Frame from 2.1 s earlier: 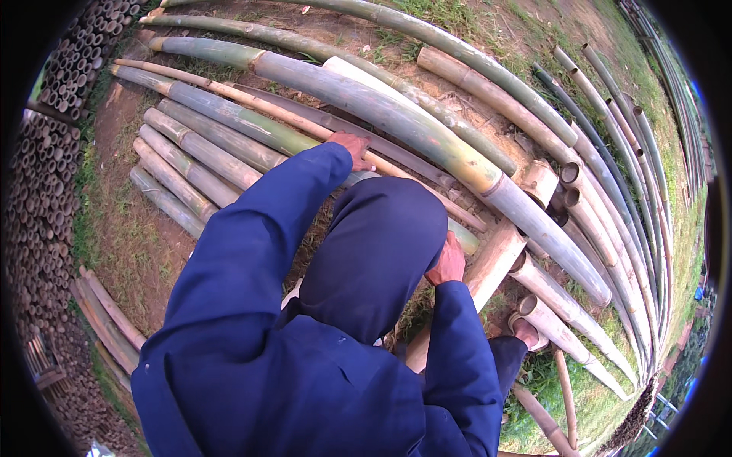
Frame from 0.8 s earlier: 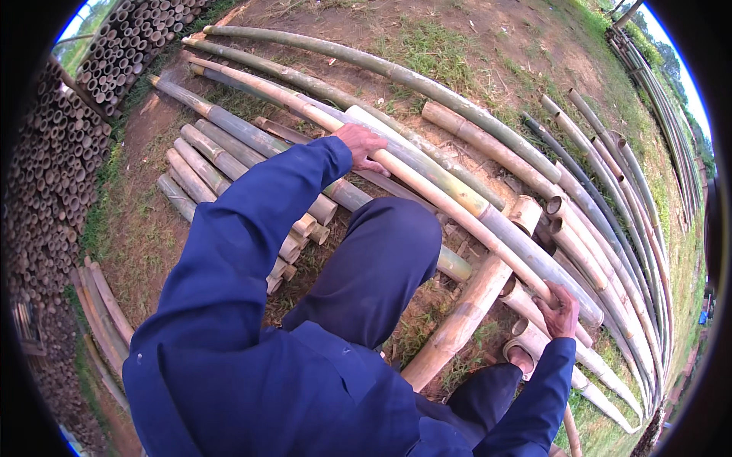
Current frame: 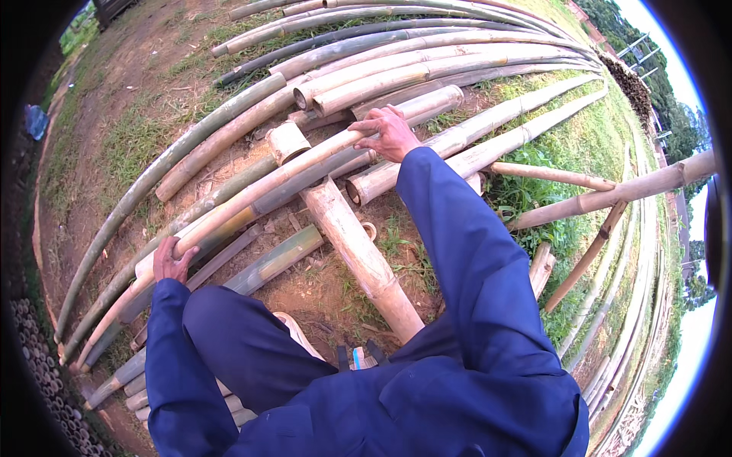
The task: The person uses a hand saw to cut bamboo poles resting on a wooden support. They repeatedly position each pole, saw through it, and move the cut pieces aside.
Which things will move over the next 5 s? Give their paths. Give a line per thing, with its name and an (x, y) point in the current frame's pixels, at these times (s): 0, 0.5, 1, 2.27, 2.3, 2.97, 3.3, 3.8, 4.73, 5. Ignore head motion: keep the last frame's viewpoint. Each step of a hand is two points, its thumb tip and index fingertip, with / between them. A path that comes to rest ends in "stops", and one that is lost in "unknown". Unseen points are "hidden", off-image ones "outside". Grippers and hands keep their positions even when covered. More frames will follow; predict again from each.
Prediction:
thin split bamboo strip: (229, 209) (227, 204) (207, 223) (214, 229) (205, 239) (188, 261) (175, 271) (158, 295) (198, 251) (179, 262)
hand saw with orange handle: hidden hidden hidden hidden hidden hidden hidden hidden (504, 277) (514, 331)
left hand: (196, 249)/(179, 241) (198, 238)/(187, 231) (206, 241)/(187, 228) (349, 182)/(332, 171) (348, 189)/(331, 175) (258, 243)/(246, 212) (267, 227)/(248, 200) (272, 207)/(254, 199) (267, 230)/(246, 194) (264, 228)/(243, 198)
right hand: (357, 148)/(351, 129) (348, 139)/(346, 120) (353, 138)/(351, 124) (395, 129)/(393, 102) (408, 127)/(407, 99) (538, 220)/(548, 202) (480, 324)/(486, 315) (452, 279)/(456, 270) (452, 350)/(459, 347) (498, 358)/(505, 353)

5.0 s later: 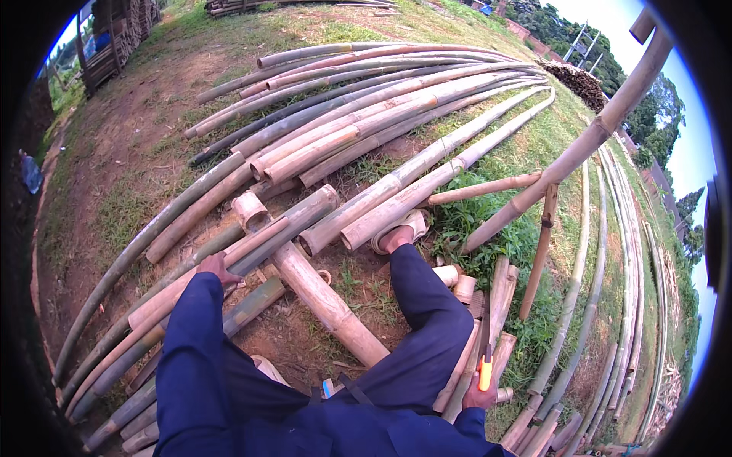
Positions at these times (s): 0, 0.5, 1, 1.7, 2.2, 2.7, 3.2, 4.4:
thin split bamboo strip: (172, 302) (180, 299) (188, 294) (195, 288) (192, 289) (173, 282) (177, 262) (177, 262)
thick grey-green bamboo pole: (154, 336) (154, 336) (154, 336) (154, 336) (154, 336) (154, 336) (191, 299) (198, 295)
hand saw with orange handle: (486, 348) (366, 250) (320, 243) (346, 283) (337, 272) (315, 230) (313, 230) (339, 274)
left hand: (242, 280)/(224, 256) (248, 281)/(230, 256) (247, 281)/(229, 258) (245, 282)/(227, 257) (248, 283)/(230, 257) (222, 254)/(215, 250) (284, 255)/(264, 226) (287, 253)/(269, 235)
right hand: (475, 377)/(483, 371) (394, 299)/(396, 295) (339, 285)/(343, 279) (363, 321)/(361, 305) (353, 312)/(352, 300) (334, 271)/(337, 273) (334, 275)/(334, 269) (360, 317)/(358, 305)

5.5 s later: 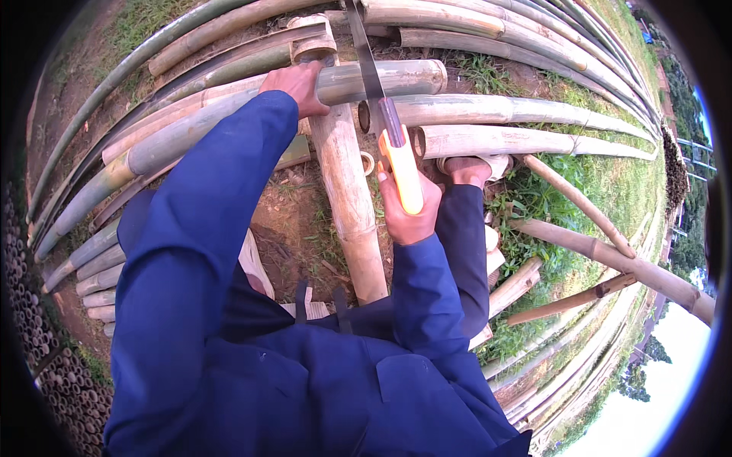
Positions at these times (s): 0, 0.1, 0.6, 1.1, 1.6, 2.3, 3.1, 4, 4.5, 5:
thick grey-green bamboo pole: (183, 135) (188, 131) (183, 127) (182, 122) (183, 118) (187, 172) (184, 166) stops
hand saw with orange handle: (383, 109) (387, 107) (380, 102) (381, 93) (385, 93) (383, 165) (385, 177) (393, 221) (393, 220) (388, 166)
left hand: (328, 106)/(313, 73) (327, 103)/(314, 70) (323, 102)/(312, 71) (323, 97)/(310, 68) (321, 93)/(307, 63) (322, 139)/(309, 106) (327, 143)/(316, 109) (322, 143)/(313, 105) (327, 137)/(313, 102) (328, 137)/(317, 101)
right hand: (391, 227)/(395, 225) (386, 205)/(390, 204) (376, 168)/(379, 167) (378, 161)/(383, 165) (388, 161)/(390, 159) (380, 244)/(384, 239) (384, 252)/(386, 250) (390, 295)/(393, 281) (392, 293)/(393, 283) (389, 242)/(391, 238)

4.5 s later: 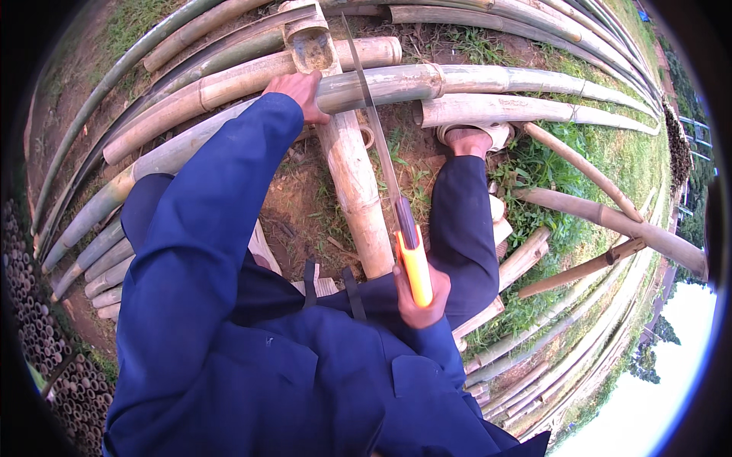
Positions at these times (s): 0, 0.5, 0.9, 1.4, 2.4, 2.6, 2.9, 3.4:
hand saw with orange handle: (395, 192) (386, 138) (402, 226) (377, 114) (376, 111) (397, 195) (380, 114) (379, 116)
right hand: (398, 267)/(399, 257) (393, 214)/(395, 211) (407, 305)/(410, 286) (371, 190)/(381, 183) (375, 186)/(380, 187) (400, 273)/(405, 255) (377, 190)/(383, 193) (377, 188)/(381, 189)

